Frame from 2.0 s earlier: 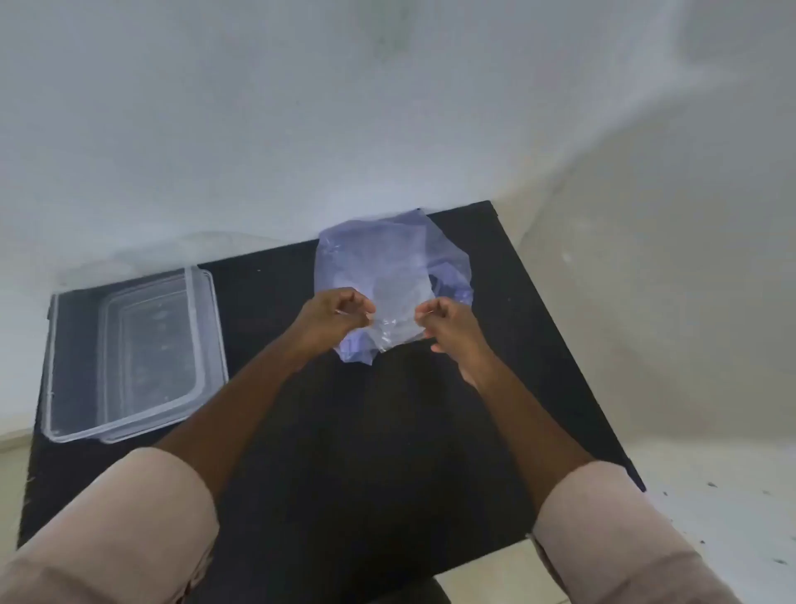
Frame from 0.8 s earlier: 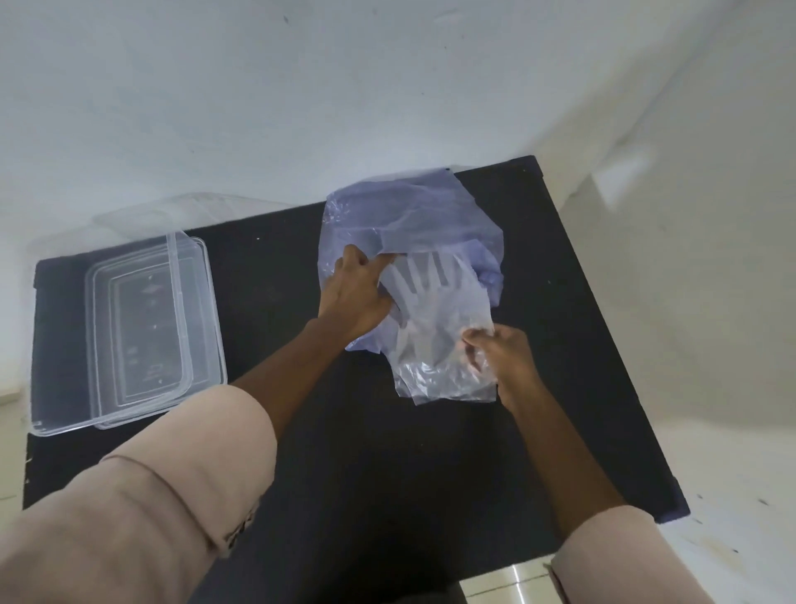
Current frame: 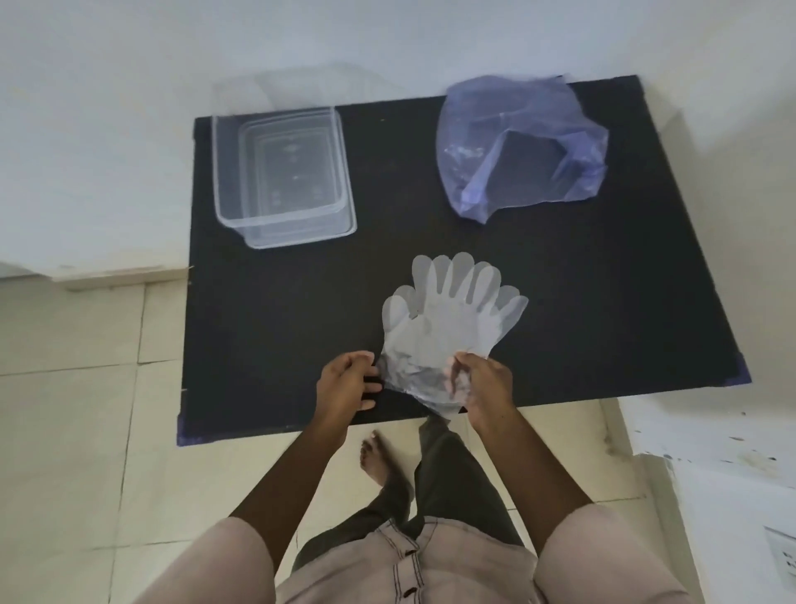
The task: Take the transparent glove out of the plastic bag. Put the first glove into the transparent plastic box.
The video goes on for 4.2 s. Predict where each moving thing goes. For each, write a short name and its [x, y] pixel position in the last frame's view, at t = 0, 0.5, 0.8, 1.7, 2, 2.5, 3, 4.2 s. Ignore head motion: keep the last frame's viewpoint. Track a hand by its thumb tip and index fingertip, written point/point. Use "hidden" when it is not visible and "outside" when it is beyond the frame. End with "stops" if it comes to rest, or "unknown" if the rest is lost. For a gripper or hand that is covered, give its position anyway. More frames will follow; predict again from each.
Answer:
transparent plastic glove: [453, 331] [450, 342] [449, 340] [444, 336] [449, 341] [450, 340] [447, 342] [474, 324]
transparent plastic glove: [442, 335] [439, 345] [437, 344] [430, 343] [432, 348] [433, 343] [433, 344] [435, 359]
left hand: [367, 358]/[373, 360] [379, 374]/[376, 382] [368, 380]/[372, 387] [372, 374]/[377, 386] [369, 377]/[373, 384] [375, 368]/[386, 374] [374, 370]/[383, 374] [418, 440]/[410, 377]
right hand: [455, 356]/[454, 361] [456, 361]/[479, 354] [442, 367]/[469, 356] [439, 350]/[442, 343] [451, 364]/[472, 356] [369, 396]/[399, 368] [406, 363]/[414, 366] [478, 291]/[469, 289]

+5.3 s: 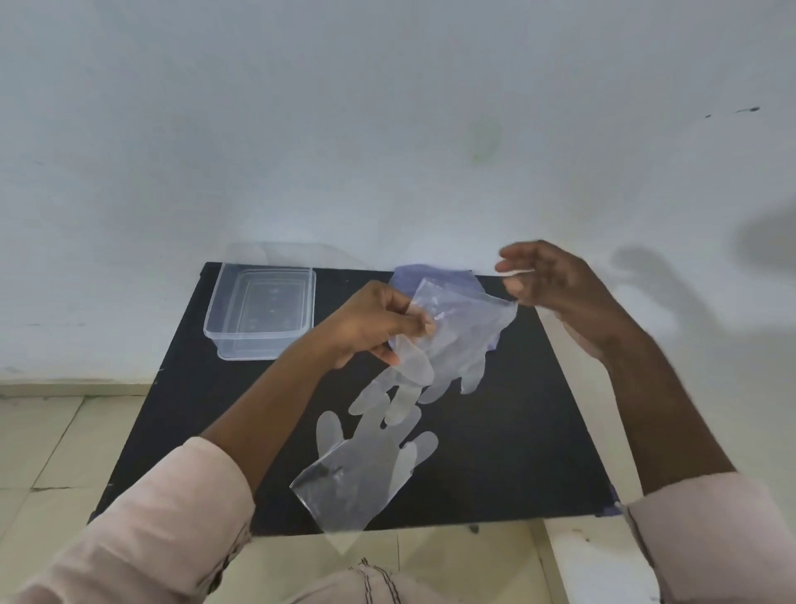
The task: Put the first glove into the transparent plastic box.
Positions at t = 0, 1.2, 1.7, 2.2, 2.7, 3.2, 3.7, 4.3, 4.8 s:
transparent plastic glove: [450, 334] [395, 344] [318, 346] [297, 333] [315, 326] [308, 345] [297, 343] [286, 338] [292, 303]
left hand: [431, 329]/[430, 328] [360, 342]/[360, 342] [272, 388]/[292, 364] [282, 326]/[311, 280] [287, 294]/[299, 300] [264, 313]/[278, 311] [259, 302]/[273, 306] [247, 297]/[252, 308] [246, 259]/[251, 272]
right hand: [500, 302]/[498, 268] [396, 304]/[399, 302] [321, 288]/[323, 290] [301, 281]/[299, 278] [344, 280]/[356, 284] [342, 302]/[351, 311] [329, 300]/[330, 301] [320, 297]/[315, 305] [323, 262]/[315, 272]

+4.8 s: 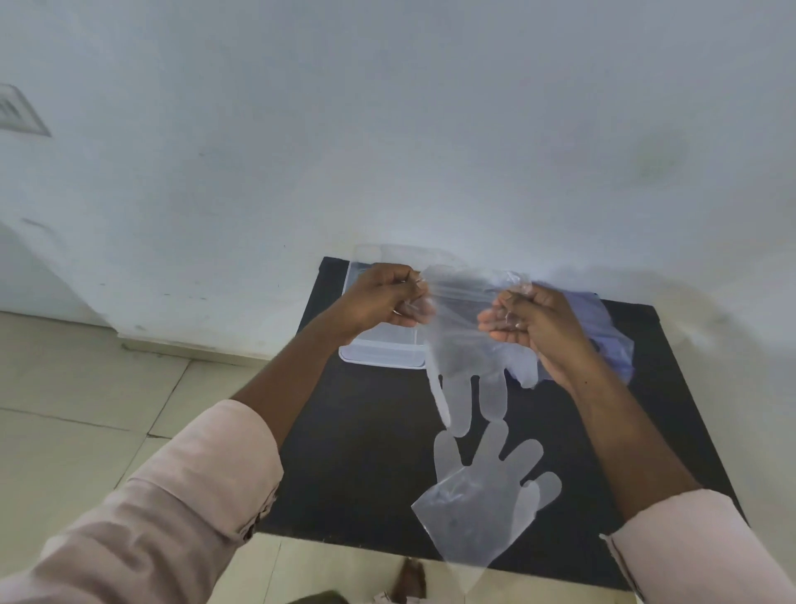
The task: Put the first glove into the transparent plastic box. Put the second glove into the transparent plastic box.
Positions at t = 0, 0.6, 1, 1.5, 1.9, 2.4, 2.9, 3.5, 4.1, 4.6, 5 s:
transparent plastic glove: [463, 334] [423, 291] [418, 266] [400, 256] [399, 195] [392, 269] [387, 301] [387, 310] [389, 317] stops
left hand: [421, 282]/[422, 295] [377, 243]/[380, 254] [383, 226]/[389, 242] [377, 208]/[384, 220] [370, 173]/[382, 181] [371, 287]/[375, 290] [368, 318]/[370, 322] [364, 327]/[356, 330] [443, 275]/[451, 279] [479, 411]/[488, 413] [461, 478]/[469, 481]
right hand: [500, 293]/[493, 304] [449, 241]/[442, 249] [439, 228]/[433, 236] [430, 214]/[421, 221] [435, 177]/[427, 182] [405, 294]/[398, 293] [411, 319]/[400, 316] [415, 334]/[411, 331] [460, 294]/[455, 291] [508, 425]/[502, 418] [495, 554]/[501, 584]

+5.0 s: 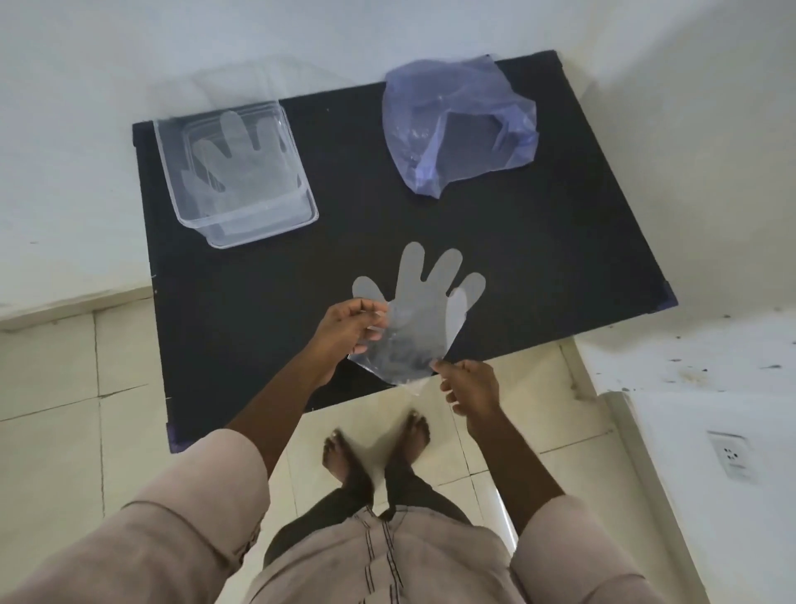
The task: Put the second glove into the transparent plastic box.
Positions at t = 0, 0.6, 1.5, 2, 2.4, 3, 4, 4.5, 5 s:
transparent plastic glove: [414, 321] [413, 315] [434, 309] [441, 280] [426, 237] [321, 196] [200, 56] [253, 162] [261, 186]
left hand: [378, 316]/[387, 315] [353, 372]/[349, 347] [402, 322]/[400, 316] [418, 262]/[415, 262] [407, 208]/[391, 191] [203, 105]/[226, 119] [102, 23]/[130, 37] [207, 171]/[212, 181] [218, 197]/[220, 206]
right hand: [431, 364]/[442, 385] [425, 371]/[420, 376] [454, 344]/[459, 328] [490, 261]/[480, 258] [484, 184]/[471, 191] [302, 85]/[286, 103] [200, 13]/[199, 40] [258, 150]/[261, 159] [274, 179]/[283, 183]

